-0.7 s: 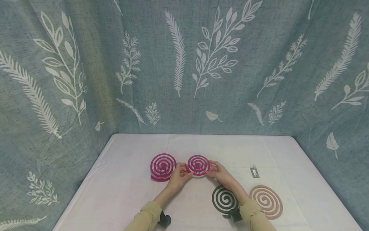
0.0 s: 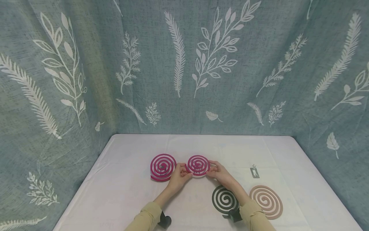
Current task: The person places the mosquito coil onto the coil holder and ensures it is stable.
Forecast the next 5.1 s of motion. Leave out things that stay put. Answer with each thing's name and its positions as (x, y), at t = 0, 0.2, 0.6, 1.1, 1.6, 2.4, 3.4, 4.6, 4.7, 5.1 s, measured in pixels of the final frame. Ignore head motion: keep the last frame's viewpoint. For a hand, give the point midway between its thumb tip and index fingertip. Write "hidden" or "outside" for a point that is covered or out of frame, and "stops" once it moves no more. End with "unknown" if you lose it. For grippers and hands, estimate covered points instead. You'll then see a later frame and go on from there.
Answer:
left hand: (182, 167) (182, 167) (182, 166) (181, 167) (182, 166) (181, 167) (182, 175) (208, 196) stops
right hand: (199, 165) (199, 165) (199, 165) (199, 164) (200, 164) (201, 162) (201, 164) (229, 188) (229, 189) (230, 192)

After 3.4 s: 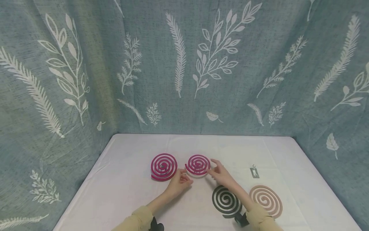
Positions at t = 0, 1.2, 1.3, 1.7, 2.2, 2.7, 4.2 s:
dark green mosquito coil: (227, 200) (227, 200) (227, 200) (227, 200) (227, 197) (227, 195) (225, 191)
left hand: (183, 174) (208, 195) (209, 196) (210, 196) (208, 192) (209, 192) (208, 188)
right hand: (201, 163) (229, 187) (229, 189) (230, 192) (229, 194) (228, 193) (225, 189)

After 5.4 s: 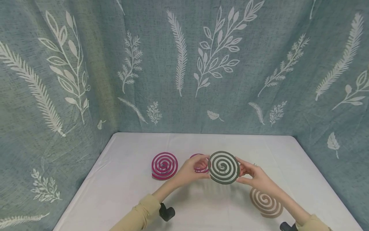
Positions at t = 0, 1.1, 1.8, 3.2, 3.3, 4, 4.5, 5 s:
dark green mosquito coil: (223, 167) (224, 149) (226, 149) (228, 158) (228, 160) (226, 164) stops
left hand: (202, 164) (203, 150) (205, 151) (210, 159) (210, 160) (208, 165) stops
right hand: (227, 167) (228, 152) (229, 150) (230, 161) (230, 161) (228, 165) stops

